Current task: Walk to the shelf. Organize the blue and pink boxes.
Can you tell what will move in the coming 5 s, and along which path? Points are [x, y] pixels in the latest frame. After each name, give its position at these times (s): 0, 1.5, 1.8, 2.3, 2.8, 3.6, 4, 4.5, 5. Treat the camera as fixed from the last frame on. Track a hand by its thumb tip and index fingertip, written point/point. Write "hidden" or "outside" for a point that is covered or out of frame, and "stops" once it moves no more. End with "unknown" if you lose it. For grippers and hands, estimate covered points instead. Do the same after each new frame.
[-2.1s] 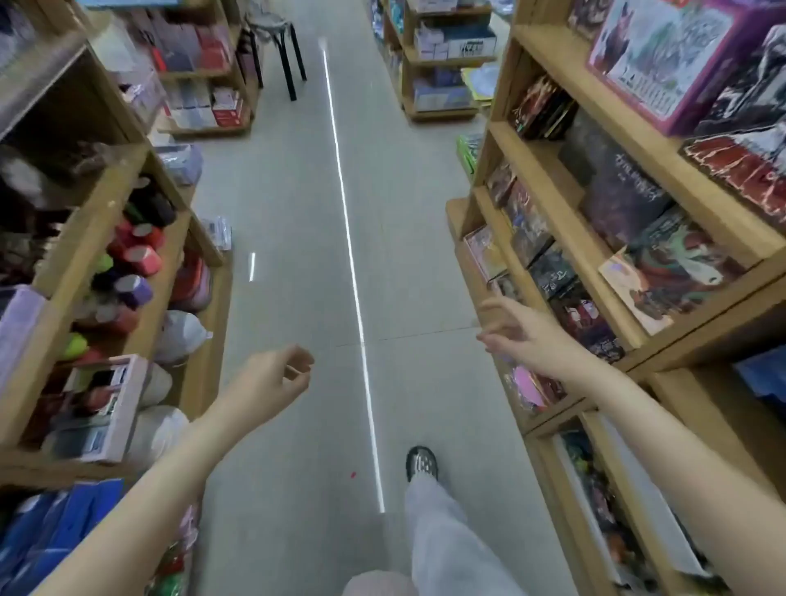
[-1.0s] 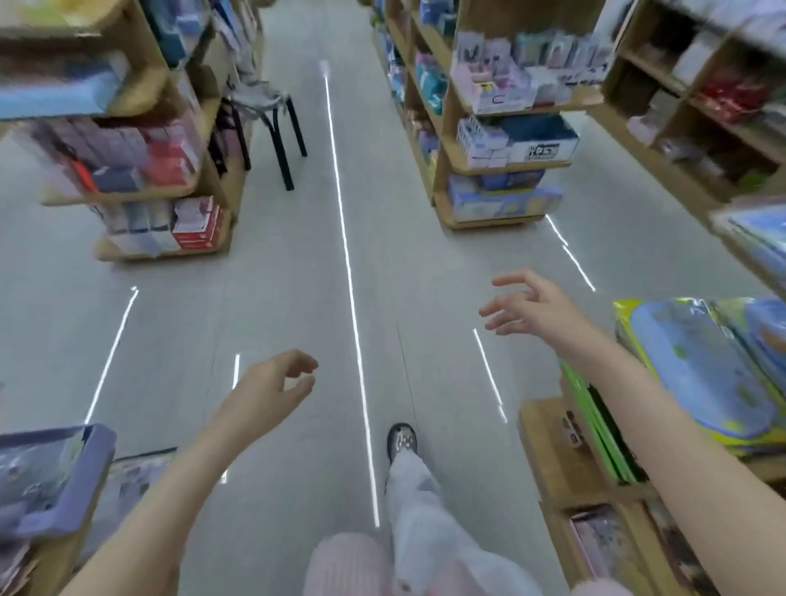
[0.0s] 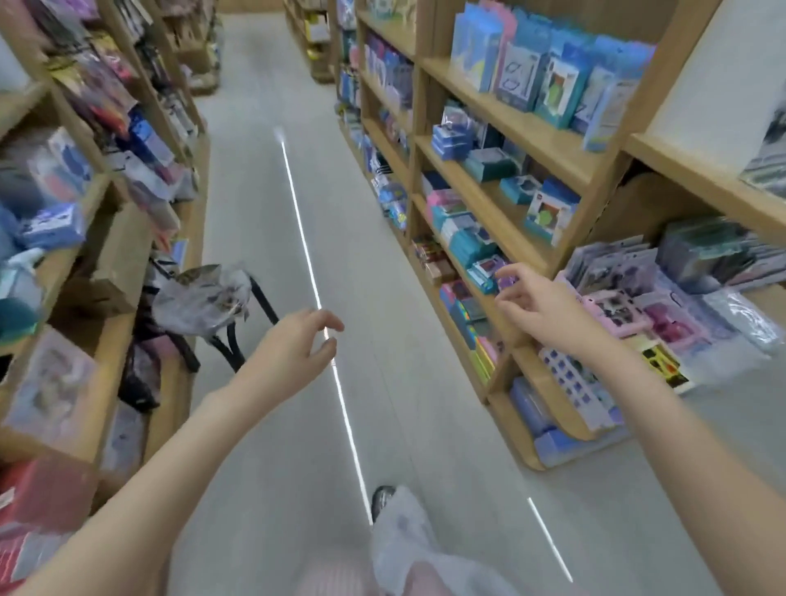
blue cube-net box: hidden [485, 82] [471, 72] [463, 64] [464, 74] [452, 53] [448, 46] stops
blue cube-net box: hidden [462, 34] [469, 20] [466, 18] [481, 35] [468, 29] stops
pink cube-net box: hidden [476, 8] [476, 8] [476, 8] [480, 37] [459, 37] stops
pink cube-net box: hidden [499, 18] [499, 18] [499, 18] [499, 18] outside outside outside outside
grey holographic box: hidden hidden hidden [478, 10] [478, 10] [478, 10] [480, 8] [474, 37] [467, 20]
left hand: [331, 336]/[342, 325] [446, 42]/[455, 18] [448, 36]/[456, 9] [440, 31]/outside [450, 46]/[475, 5] [447, 23]/outside [457, 26]/[469, 21] [459, 26]/[472, 22] [452, 30]/[475, 11]
right hand: [498, 302]/[491, 276] [474, 48]/[486, 29] [461, 40]/[476, 20] [449, 38]/outside [485, 38]/[511, 15] [490, 13]/[500, 10] [505, 11]/[503, 12] [509, 39]/[506, 35] [510, 20]/[513, 21]

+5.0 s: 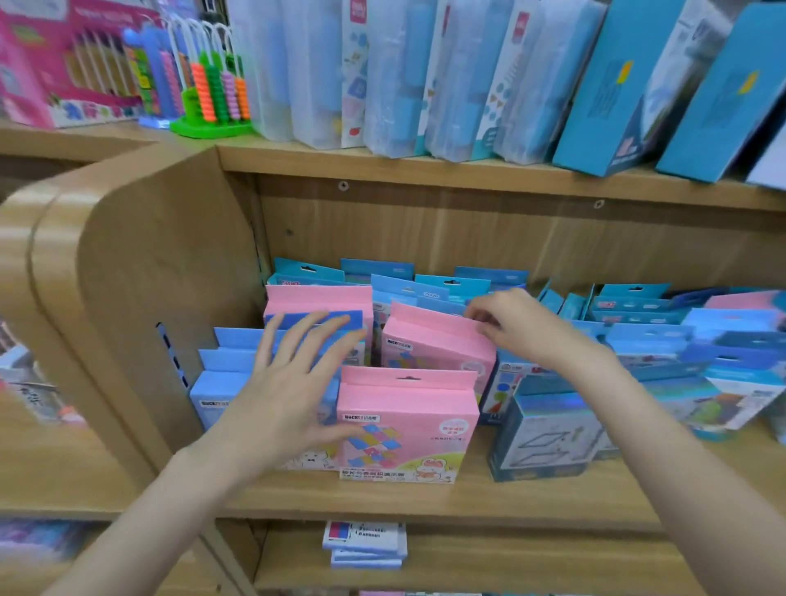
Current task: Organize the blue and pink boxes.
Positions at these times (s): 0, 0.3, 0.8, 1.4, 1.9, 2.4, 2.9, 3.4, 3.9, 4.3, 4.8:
pink cube-net box: [405, 428] [405, 428] [405, 428] [405, 428] [405, 428] [426, 428] [366, 423] stops
pink cube-net box: [436, 342] [419, 350] [416, 350] [416, 350] [416, 350] [436, 355] [397, 355] stops
pink cube-net box: [319, 301] [319, 301] [323, 306] [386, 306] [380, 316] stops
grey holographic box: [550, 433] [550, 433] [550, 433] [550, 433] [550, 433] [559, 438] [700, 446] [729, 454] [714, 434] [705, 440] [705, 440]
grey holographic box: [669, 399] [669, 399] [669, 399] [669, 399] [669, 399] [669, 399] [669, 399] outside outside hidden hidden
blue box with colorful shapes: [513, 381] [513, 381] [513, 381] [513, 381] [513, 381] [513, 381] [513, 381] [513, 381] [522, 381] [528, 402] [538, 432]
blue box with colorful shapes: hidden hidden hidden hidden hidden [570, 350] [570, 350] [570, 350] [570, 350] [570, 350] [570, 379]
left hand: [368, 428]/[358, 337] [346, 425]/[329, 346] [363, 408]/[350, 337] [363, 402]/[346, 339] [365, 399]/[349, 338] [433, 434]/[435, 368] [550, 424]/[561, 385] [680, 452]/[677, 367] [530, 391]/[539, 336] [533, 416]/[530, 369] [553, 431]/[537, 390]
right hand: [480, 324]/[463, 314] [458, 334]/[447, 336] [363, 284]/[350, 288] [436, 285]/[424, 293] [433, 309]/[424, 306] [564, 431]/[541, 372] [724, 442]/[697, 391] [767, 452]/[742, 405] [741, 436]/[724, 345] [652, 359]/[632, 316] [589, 347]/[573, 348]

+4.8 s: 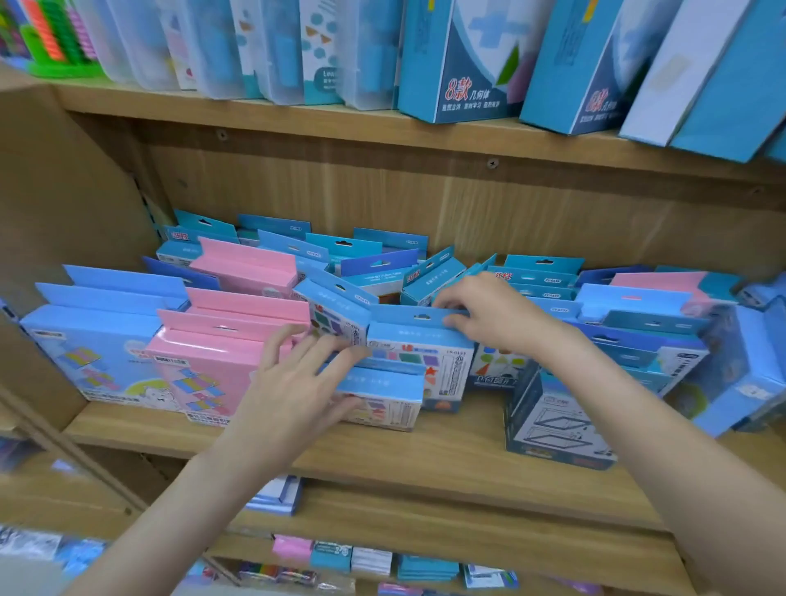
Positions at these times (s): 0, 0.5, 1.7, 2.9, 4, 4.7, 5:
grey holographic box: [562, 424] [562, 424] [562, 424] [562, 424] [562, 424] [594, 432] [584, 426]
grey holographic box: hidden hidden [591, 354] [591, 354] [591, 354] [613, 361] [601, 359]
blue box with colorful shapes: [378, 396] [374, 402] [396, 397] [408, 401] [395, 388] stops
blue box with colorful shapes: [424, 347] [439, 337] stops
blue box with colorful shapes: [334, 307] [332, 299] [435, 311] stops
blue box with colorful shapes: [501, 362] [501, 362] [506, 322] [430, 291] stops
teal box with cube-frame picture: [436, 280] [436, 280] hidden [519, 221] [690, 502] [758, 471] [711, 452]
left hand: [361, 392]/[357, 351] [361, 406]/[359, 352] [409, 388]/[410, 336] [429, 386]/[423, 320] [506, 407]/[513, 350] [577, 414]/[587, 306] [536, 404]/[546, 327]
right hand: [445, 315]/[433, 315] [350, 301]/[358, 296] [504, 282]/[505, 278] [576, 179]/[557, 184] [689, 449]/[695, 456] [768, 421]/[772, 426] [727, 400]/[719, 398]

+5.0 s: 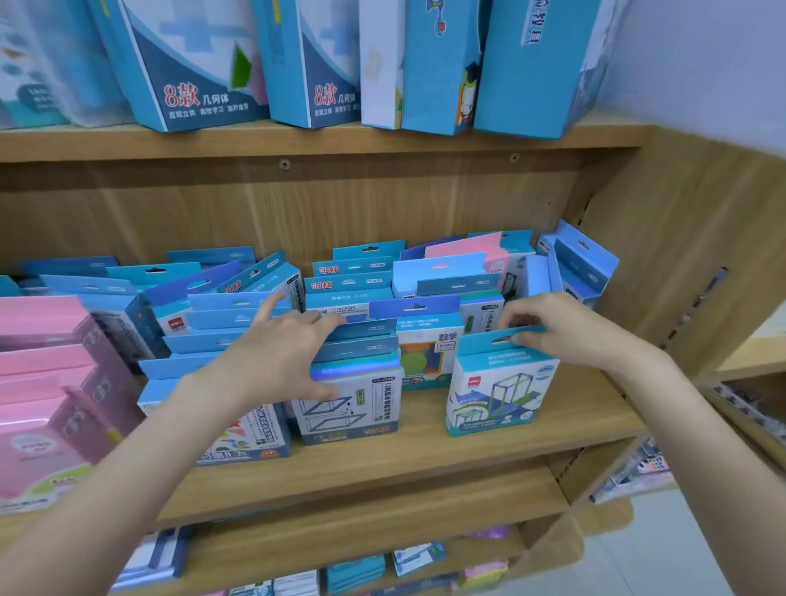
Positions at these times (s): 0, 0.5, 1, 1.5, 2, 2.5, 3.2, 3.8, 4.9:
grey holographic box: [350, 396] [352, 394] [352, 394] [352, 394] [352, 394] [337, 389] [330, 392] stops
grey holographic box: [362, 329] [355, 327] [355, 327] [355, 327] [355, 327] [346, 347] [332, 344] [334, 332] [334, 332]
grey holographic box: [469, 297] [469, 297] [469, 297] [469, 297] [461, 300] [425, 306] [343, 312] stops
teal box with cube-frame picture: [499, 385] [499, 388] [499, 388] [487, 379] [465, 370] [465, 370] [465, 370] [465, 370] [458, 353]
teal box with purple tab and green ball picture: [424, 344] [418, 344] [512, 221] [593, 371] [555, 373] [555, 373] [555, 373] [555, 373] [562, 373]
teal box with yellow triangles: [348, 295] [348, 295] [348, 295] [348, 295] [348, 295] [348, 295] [347, 292] [390, 216] [673, 400]
left hand: [353, 385]/[356, 311] [329, 391]/[313, 328] [412, 377]/[389, 312] [446, 384]/[441, 338] [369, 364]/[353, 310] [343, 412]/[331, 343] [337, 398]/[324, 332] [333, 394]/[317, 335] [522, 374]/[516, 327]
right hand: [507, 337]/[499, 337] [431, 302]/[422, 299] [577, 177]/[572, 168] [615, 327]/[609, 329] [504, 285]/[491, 259] [430, 268]/[428, 268] [374, 279]/[373, 275] [456, 184]/[458, 187] [696, 347]/[706, 357]

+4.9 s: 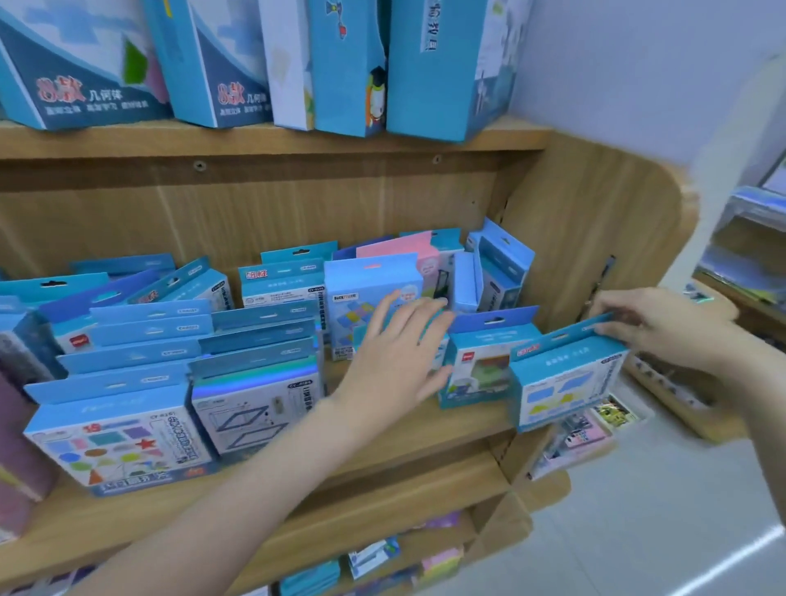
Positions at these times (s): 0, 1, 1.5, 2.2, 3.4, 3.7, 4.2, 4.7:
teal box with cube-frame picture: [387, 350] [347, 378] [340, 378] [334, 378] stops
teal box with purple tab and green ball picture: [481, 361] [444, 357] [437, 331] stops
teal box with yellow triangles: [567, 376] [529, 342] [516, 338] stops
blue cube-net box: [371, 295] [371, 295] [371, 295] [371, 293] outside outside outside outside
left hand: [444, 365]/[437, 321] [430, 346]/[416, 306] [401, 356]/[396, 314] [239, 360]/[241, 343] outside outside outside outside
right hand: [591, 328]/[597, 335] [557, 280]/[552, 284] [533, 282]/[504, 266] [388, 270]/[389, 265] outside outside outside outside

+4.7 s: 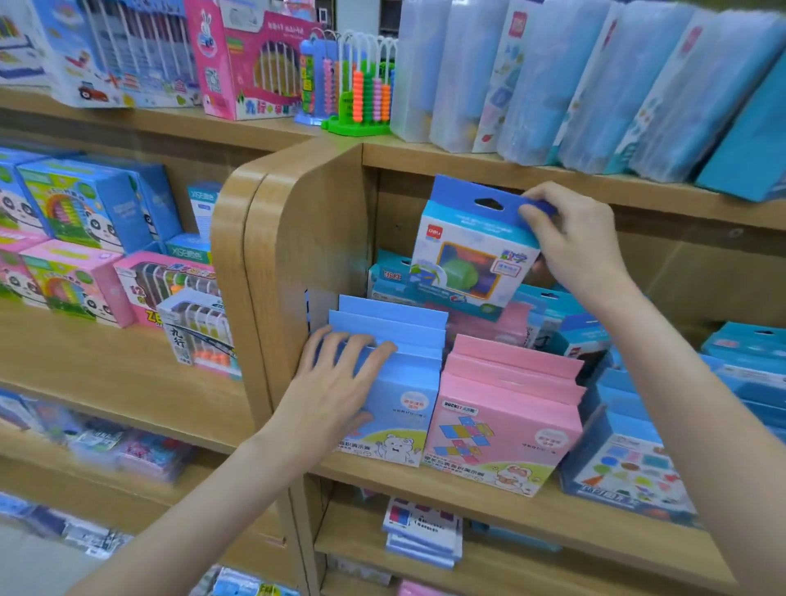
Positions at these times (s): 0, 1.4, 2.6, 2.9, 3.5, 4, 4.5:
teal box with purple tab and green ball picture: [476, 256] outside outside outside outside hidden hidden
blue cube-net box: outside outside outside outside outside [592, 233] [358, 414]
left hand: [358, 428]/[378, 347] outside outside outside outside [400, 394]/[379, 352] [307, 442]/[293, 392]
right hand: [526, 203]/[516, 208] outside outside outside outside [719, 200]/[690, 204] [399, 365]/[399, 371]

